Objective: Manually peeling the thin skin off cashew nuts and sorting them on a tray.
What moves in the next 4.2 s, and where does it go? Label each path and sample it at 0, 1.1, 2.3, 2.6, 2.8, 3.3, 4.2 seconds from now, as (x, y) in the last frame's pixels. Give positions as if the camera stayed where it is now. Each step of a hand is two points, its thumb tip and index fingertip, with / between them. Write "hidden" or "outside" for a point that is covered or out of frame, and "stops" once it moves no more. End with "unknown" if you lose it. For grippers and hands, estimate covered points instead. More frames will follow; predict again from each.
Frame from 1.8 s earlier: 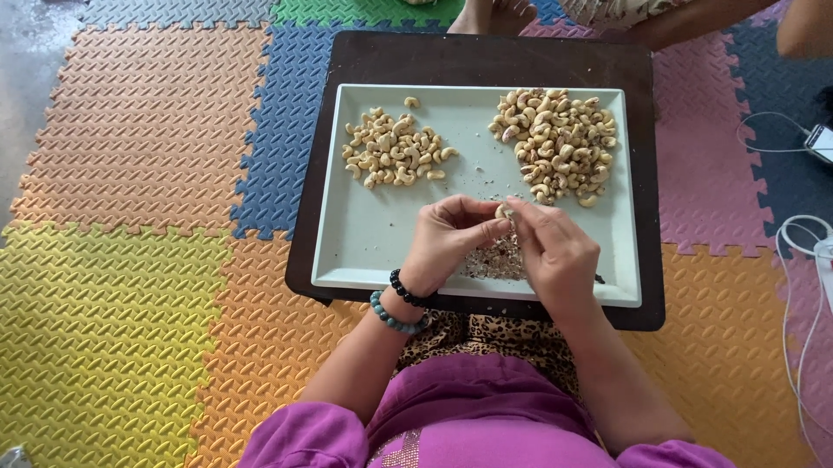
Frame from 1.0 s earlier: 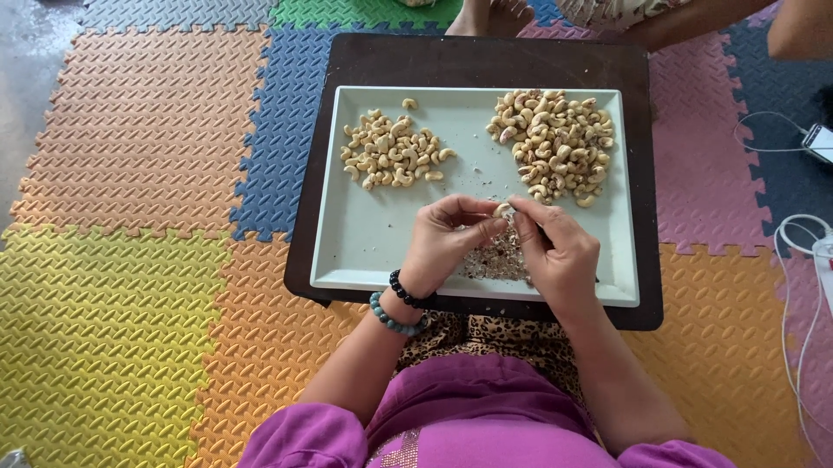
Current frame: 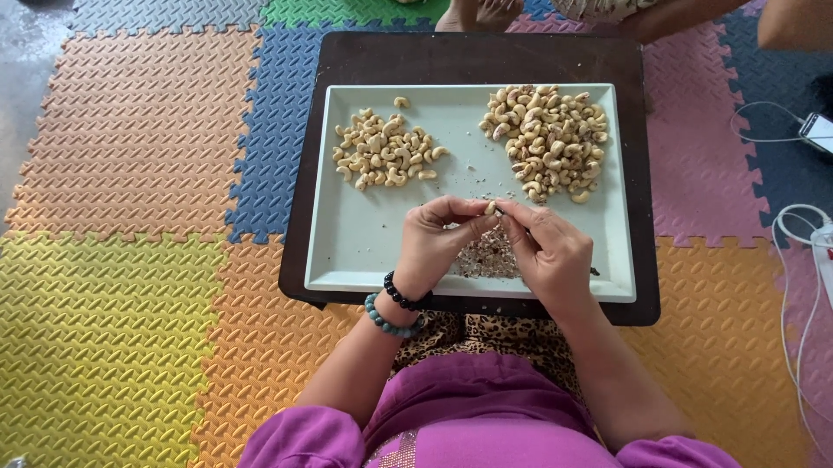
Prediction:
small dark-handled peeling knife: (538, 239) (543, 239) (539, 237) (562, 234) (553, 233) (570, 226) (535, 235)
cashew nut: hidden hidden hidden hidden hidden (507, 155) (489, 202)
left hand: (493, 223)/(484, 210) (497, 226)/(485, 215) (487, 208)/(487, 190) (421, 147)/(416, 132) (472, 139)/(479, 136) (508, 165)/(504, 151) (486, 218)/(487, 193)
right hand: (503, 216)/(497, 204) (513, 213)/(507, 201) (503, 216)/(505, 200) (537, 209)/(542, 194) (525, 213)/(529, 200) (550, 202)/(551, 187) (500, 216)/(498, 198)

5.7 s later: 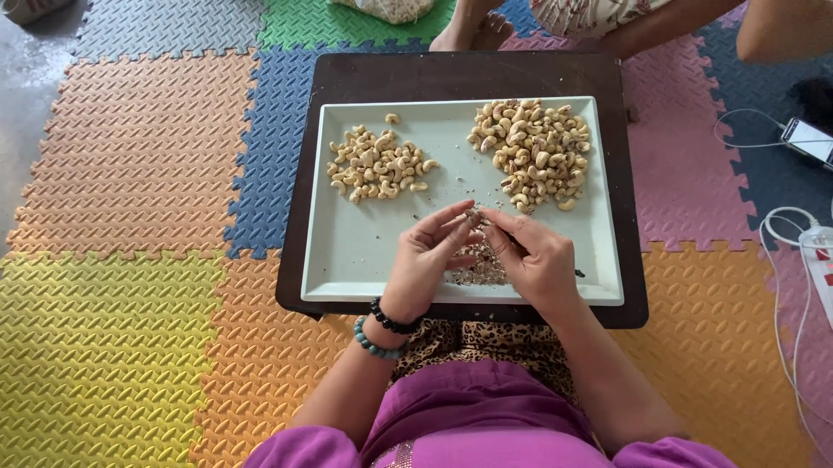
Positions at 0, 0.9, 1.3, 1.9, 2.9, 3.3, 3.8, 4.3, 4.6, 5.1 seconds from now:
right hand: (483, 228)/(479, 212) (479, 232)/(475, 216) (482, 230)/(478, 222) (475, 238)/(469, 228) (482, 232)/(481, 214) (483, 232)/(480, 215) (491, 227)/(485, 219) (484, 233)/(480, 216) stops

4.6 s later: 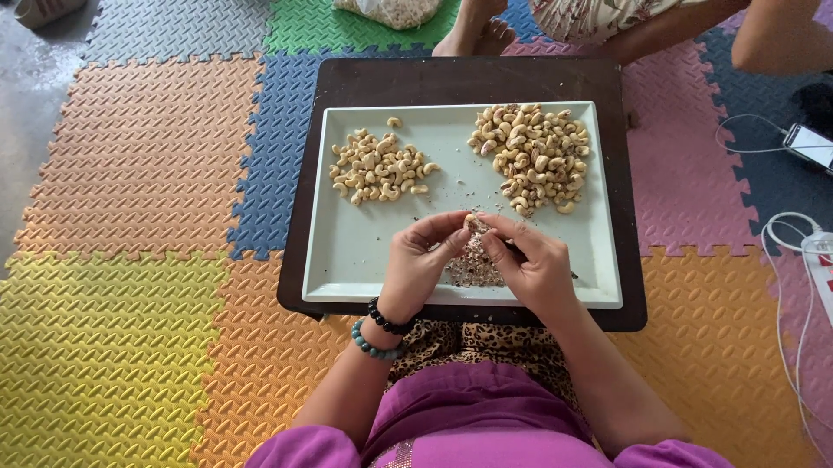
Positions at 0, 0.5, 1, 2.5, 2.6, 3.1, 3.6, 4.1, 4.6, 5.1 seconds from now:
small dark-handled peeling knife: (517, 250) (516, 250) (516, 251) (517, 254) (517, 254) (520, 254) (518, 251) (521, 251) (515, 251) (547, 240)
left hand: (469, 233)/(466, 214) (471, 238)/(467, 221) (470, 239)/(468, 223) (465, 240)/(466, 226) (465, 241)/(466, 226) (471, 244)/(470, 232) (471, 243)/(466, 225) (473, 242)/(470, 226) (452, 226)/(465, 220) (392, 164)/(388, 147)
right hand: (483, 238)/(482, 217) (479, 239)/(476, 217) (476, 244)/(475, 218) (478, 239)/(476, 222) (478, 243)/(474, 222) (474, 242)/(468, 232) (481, 241)/(481, 217) (483, 236)/(478, 225) (483, 237)/(478, 221) (522, 221)/(526, 201)

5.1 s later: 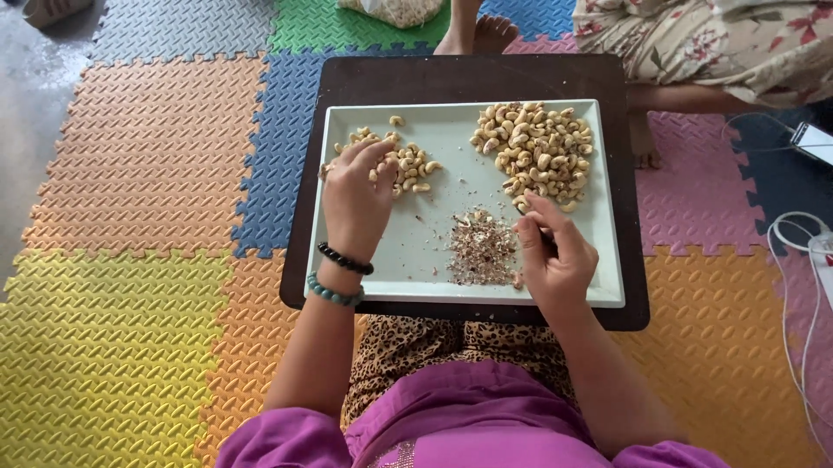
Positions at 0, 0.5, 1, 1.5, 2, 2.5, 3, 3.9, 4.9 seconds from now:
small dark-handled peeling knife: (549, 238) (574, 238) (569, 237) (545, 240) (532, 243) stops
cashew nut: hidden hidden (479, 209) (494, 212) (487, 213) (491, 218) (489, 219) (492, 217) (490, 226)
left hand: (396, 160)/(392, 144) (489, 166)/(488, 162) (477, 207)/(473, 214) (487, 217)/(486, 208) (486, 221)/(481, 208) (490, 228)/(486, 213) (490, 229)/(485, 215) (491, 224)/(488, 210) (493, 235)/(486, 228)
right hand: (525, 219)/(529, 199) (558, 216)/(576, 194) (553, 216)/(569, 194) (514, 219)/(515, 203) (499, 231)/(496, 216) (499, 227)/(496, 217) (494, 228)/(492, 220) (501, 226)/(499, 212) (494, 228)/(493, 221)

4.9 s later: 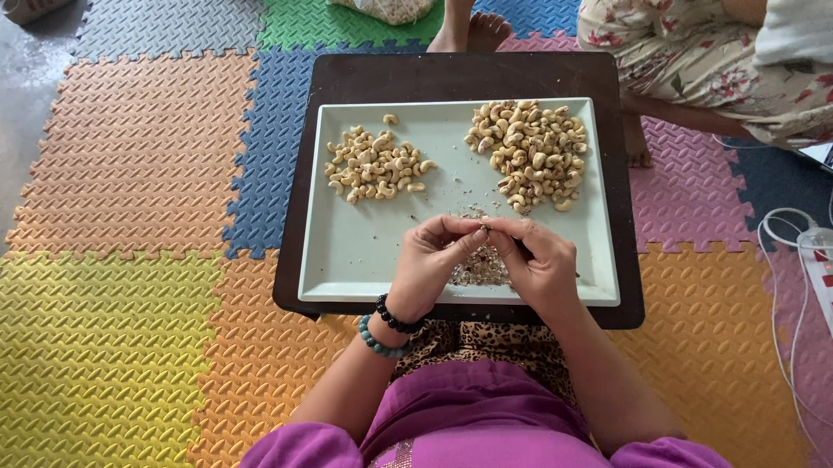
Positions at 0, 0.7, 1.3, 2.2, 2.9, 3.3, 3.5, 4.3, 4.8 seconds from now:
small dark-handled peeling knife: (523, 247) (517, 248) (534, 234) (525, 234) stops
cashew nut: hidden hidden (477, 140) (487, 201) stops
left hand: (487, 236)/(480, 230) (453, 136)/(461, 129) (470, 146)/(470, 138) (478, 204)/(484, 190) (478, 216)/(486, 193) stops
right hand: (488, 230)/(486, 223) (487, 237)/(486, 219) (514, 215)/(505, 199) (494, 216)/(488, 205) (495, 218)/(489, 203) (491, 218)/(488, 205) (497, 216)/(491, 207) (499, 217)/(497, 200) (498, 216)/(493, 200)

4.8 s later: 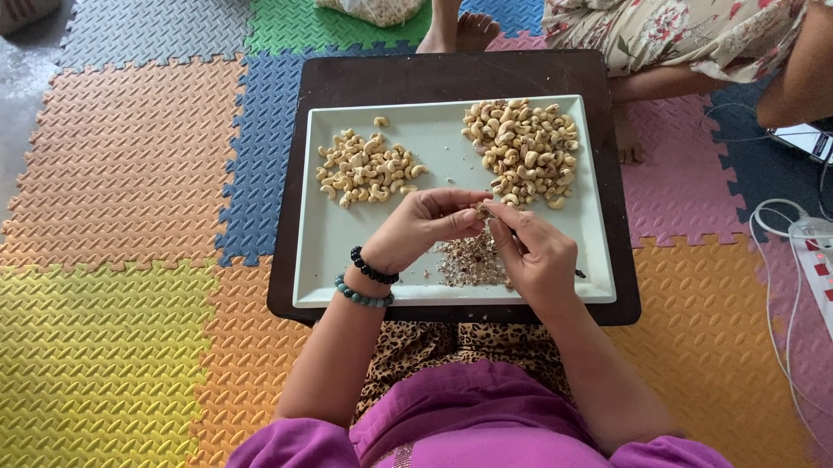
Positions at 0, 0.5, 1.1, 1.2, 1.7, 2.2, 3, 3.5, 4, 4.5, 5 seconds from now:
small dark-handled peeling knife: (523, 239) (530, 238) (520, 240) (520, 240) (519, 238) (528, 240) (524, 238) (520, 238) outside (716, 214) (569, 229)
cashew nut: (480, 209) (483, 204) (477, 209) (477, 209) (480, 208) (481, 203) (483, 206) (477, 206) (472, 199) (476, 196) (456, 181)
left hand: (472, 215)/(483, 197) (470, 216)/(480, 191) (480, 225)/(480, 193) (479, 223)/(480, 193) (482, 226)/(482, 192) (474, 217)/(479, 192) (474, 215)/(480, 196) (475, 221)/(478, 192) (472, 214)/(477, 185) (473, 203)/(481, 189) (451, 181)/(454, 173)
right hand: (494, 219)/(488, 203) (503, 217)/(496, 202) (488, 224)/(486, 206) (489, 225)/(487, 206) (490, 223)/(491, 205) (496, 217)/(492, 204) (496, 222)/(493, 208) (494, 220)/(489, 205) (815, 200)/(828, 173) outside (540, 234)/(521, 211)

